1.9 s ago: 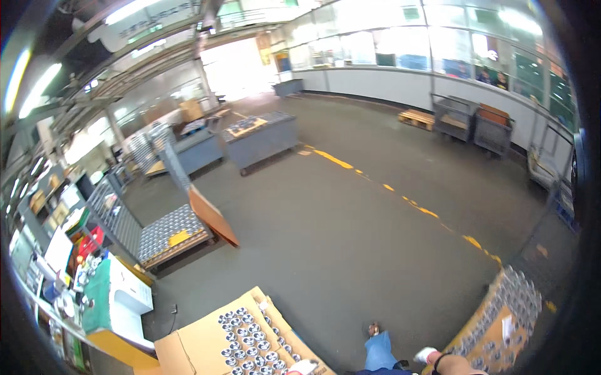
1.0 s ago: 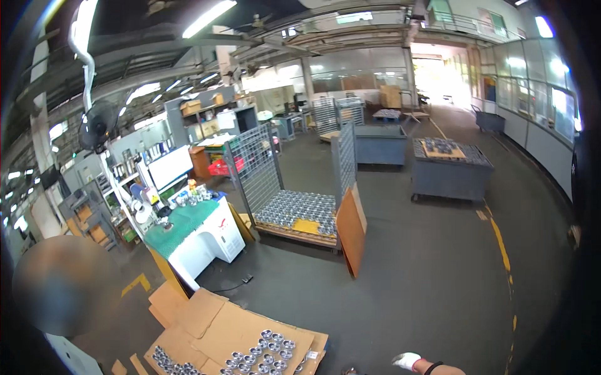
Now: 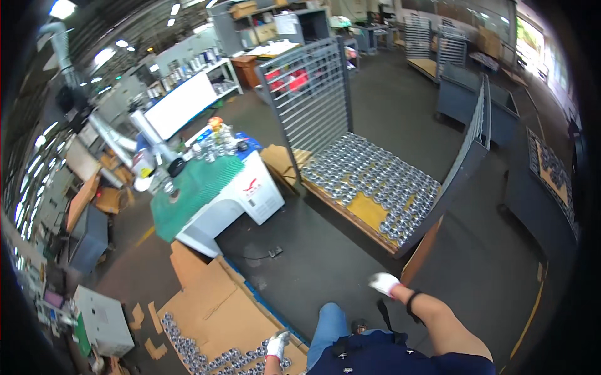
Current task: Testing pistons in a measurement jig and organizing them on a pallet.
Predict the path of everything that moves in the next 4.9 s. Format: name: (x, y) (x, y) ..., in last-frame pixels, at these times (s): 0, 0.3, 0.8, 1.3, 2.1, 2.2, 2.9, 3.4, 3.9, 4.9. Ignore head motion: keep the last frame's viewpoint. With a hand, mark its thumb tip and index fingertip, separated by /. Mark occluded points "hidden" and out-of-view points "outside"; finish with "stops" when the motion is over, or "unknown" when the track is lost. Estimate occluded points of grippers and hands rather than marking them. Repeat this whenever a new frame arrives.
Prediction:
bunch of silver pistons: hidden hidden (374, 201) (374, 201) (381, 205) (380, 207) (365, 198) (259, 250) (222, 242) (188, 172)
bunch of silver pistons: hidden hidden (392, 211) (392, 211) (385, 210) (390, 209) (389, 227) (334, 201) (238, 190) (212, 171)
left hand: (285, 333)/(288, 331) (283, 324)/(283, 326) (308, 211)/(305, 211) (373, 200)/(380, 194) (376, 206)/(386, 207) (376, 211)/(387, 207) (363, 201)/(365, 197) (259, 251)/(256, 250) (223, 243)/(218, 243) (193, 181)/(190, 174)
right hand: (368, 286)/(371, 283) (338, 249)/(336, 248) (376, 232)/(384, 227) (391, 222)/(388, 216) (381, 217)/(385, 216) (385, 215)/(391, 214) (386, 234)/(392, 231) (337, 206)/(339, 200) (246, 191)/(241, 189) (215, 183)/(214, 179)

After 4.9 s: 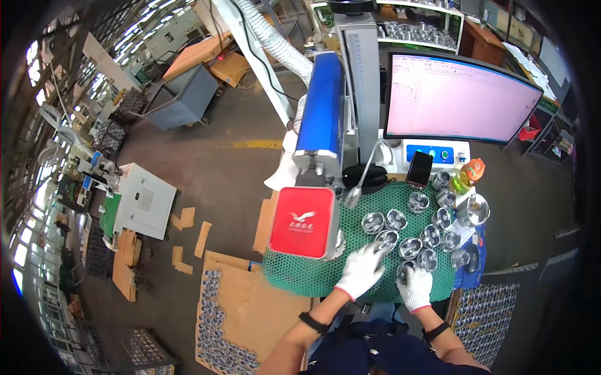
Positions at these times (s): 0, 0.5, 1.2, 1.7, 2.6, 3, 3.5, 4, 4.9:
silver piston: (328, 235) (328, 235) (328, 235) (324, 239) (260, 326) (261, 300) (275, 301) (284, 294) (293, 222)
silver piston: (406, 272) (326, 287) (325, 291) (327, 266) (328, 232) (317, 244) stops
left hand: (382, 267)/(387, 247) (285, 311)/(279, 298) (322, 294)/(331, 280) (330, 241)/(319, 223) (269, 327)/(258, 316) (280, 309)/(256, 286) (294, 308)/(277, 281) (285, 310)/(278, 296) (312, 286)/(309, 271)
right hand: (403, 279)/(407, 270) (354, 270)/(345, 272) (354, 273)/(340, 280) (357, 256)/(365, 242) (330, 234)/(336, 221) (332, 261)/(338, 245) (323, 311)/(324, 298) (291, 292)/(291, 286) (410, 260)/(412, 254)

